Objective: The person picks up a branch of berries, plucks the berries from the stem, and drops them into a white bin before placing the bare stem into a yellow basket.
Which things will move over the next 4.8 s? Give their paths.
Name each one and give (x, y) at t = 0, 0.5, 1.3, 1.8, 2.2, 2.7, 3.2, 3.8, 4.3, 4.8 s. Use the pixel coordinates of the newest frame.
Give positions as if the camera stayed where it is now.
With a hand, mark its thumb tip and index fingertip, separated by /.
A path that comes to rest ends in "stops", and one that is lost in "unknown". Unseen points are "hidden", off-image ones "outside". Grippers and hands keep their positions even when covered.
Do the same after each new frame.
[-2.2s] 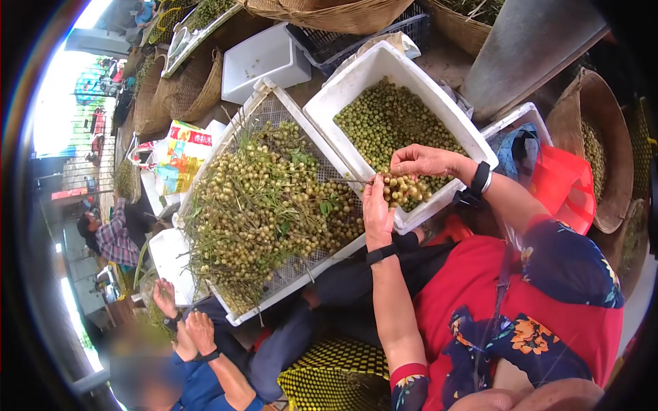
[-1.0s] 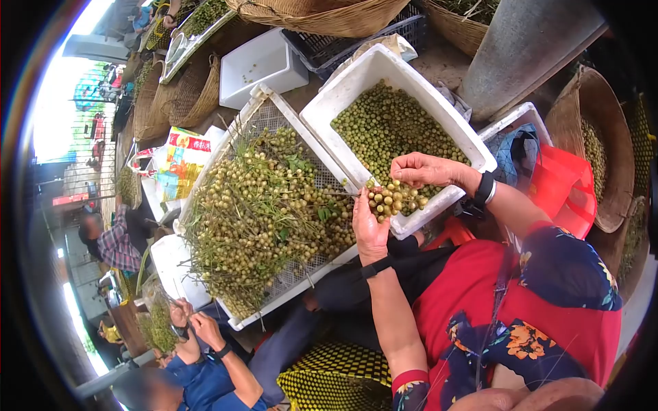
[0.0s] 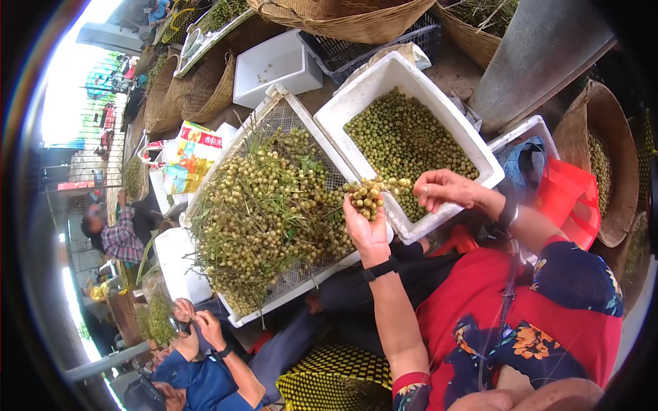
berry branch with long brown stem: (370, 194) (376, 196) (379, 189) (376, 191) (379, 191) (383, 185) (383, 184) (386, 191) (386, 190) (386, 196)
left hand: (344, 193)/(354, 186) (349, 200)/(362, 184) (356, 196)/(366, 180) (349, 197)/(362, 180) (354, 197)/(367, 180) (351, 193)/(362, 177) (351, 192)/(364, 176) (372, 189)/(377, 185) (376, 188)/(380, 183) (381, 192)/(384, 187)
right hand: (421, 188)/(418, 193) (421, 160)/(420, 169) (386, 204)/(380, 200) (383, 214)/(376, 208) (385, 215)/(379, 211) (396, 205)/(398, 203) (395, 205)/(397, 207) (408, 190)/(404, 188) (400, 192)/(402, 188) (397, 202)/(400, 201)

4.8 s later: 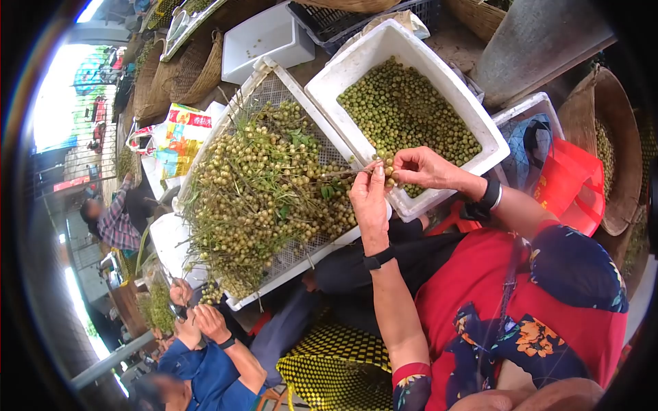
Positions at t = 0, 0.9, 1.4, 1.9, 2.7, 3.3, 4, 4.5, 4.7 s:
berry branch with long brown stem: (383, 172) (375, 170) (384, 172) (383, 196) (375, 207) (378, 209) (379, 222) (333, 236) (310, 238)
left hand: (378, 166)/(381, 161) (354, 173)/(360, 160) (374, 164)/(380, 160) (346, 170)/(361, 183) (337, 179)/(352, 193) (337, 181)/(348, 195) (338, 196)/(351, 186) (286, 238)/(298, 229) (261, 249)/(271, 235)
right hand: (396, 178)/(399, 177) (411, 160)/(410, 158) (399, 174)/(397, 165) (420, 144)/(416, 139) (404, 152)/(402, 144) (405, 182)/(401, 177) (368, 209)/(353, 201) (392, 170)/(387, 158) (336, 184)/(326, 193)

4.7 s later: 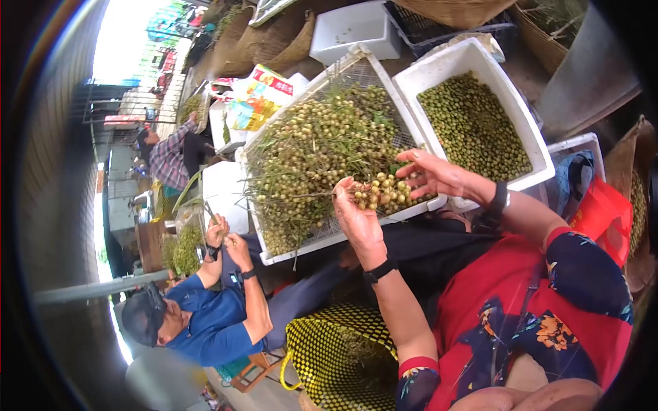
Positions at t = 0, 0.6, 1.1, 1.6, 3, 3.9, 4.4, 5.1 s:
small bunch of thin berry twigs: hidden hidden hidden (366, 199) (375, 225) (365, 208) (360, 208) (366, 204)
left hand: (336, 188)/(347, 179) (367, 199)/(380, 199) (395, 199)/(390, 196) (377, 206)/(380, 204) (376, 223)/(385, 219) (365, 205)/(372, 205) (360, 209)/(367, 207) (367, 205)/(371, 200)
right hand: (413, 153)/(400, 162) (366, 179)/(369, 173) (378, 173)/(381, 176) (371, 173)/(380, 171) (368, 156)/(380, 158) (367, 192)/(363, 194) (366, 178)/(365, 170) (364, 198)/(368, 197)

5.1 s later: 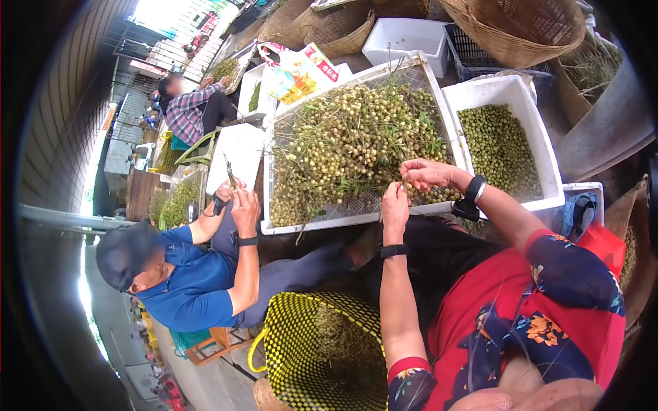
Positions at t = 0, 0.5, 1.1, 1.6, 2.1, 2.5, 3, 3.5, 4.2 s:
small bunch of thin berry twigs: (401, 185) (396, 182) (404, 185) (403, 186) (403, 187) (399, 181) (397, 201) (399, 228) (363, 288)
left hand: (401, 187)/(404, 184) (396, 186)/(393, 184) (401, 183)/(410, 185) (399, 185)/(405, 188) (398, 183)/(403, 184) (393, 175)/(397, 177) (396, 194)/(402, 192) (398, 226)/(404, 226) (370, 295)/(360, 292)
right hand: (404, 178)/(407, 178) (405, 175)/(418, 178) (412, 169)/(405, 171) (414, 170)/(414, 176) (409, 174)/(408, 179) (412, 168)/(410, 179) (415, 177)/(408, 168) (404, 177)/(404, 187) (400, 200)/(400, 201)

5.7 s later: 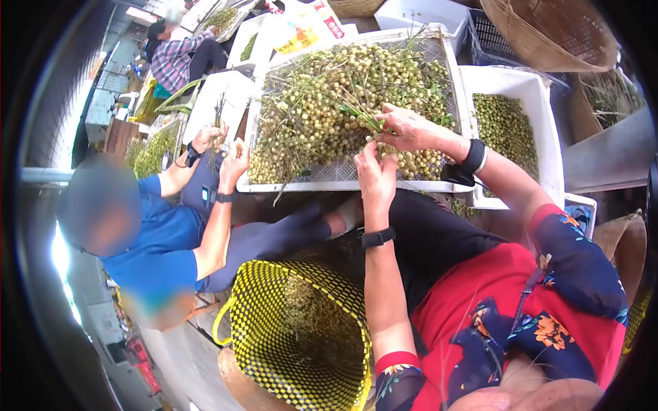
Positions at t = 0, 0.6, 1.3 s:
berry branch with green leaves: (372, 125) (377, 154) (401, 146)
left hand: (391, 156)/(376, 147) (392, 152)/(390, 149) (377, 146)/(378, 141)
right hand: (380, 138)/(382, 128) (396, 157)/(392, 149) (427, 118)/(405, 134)

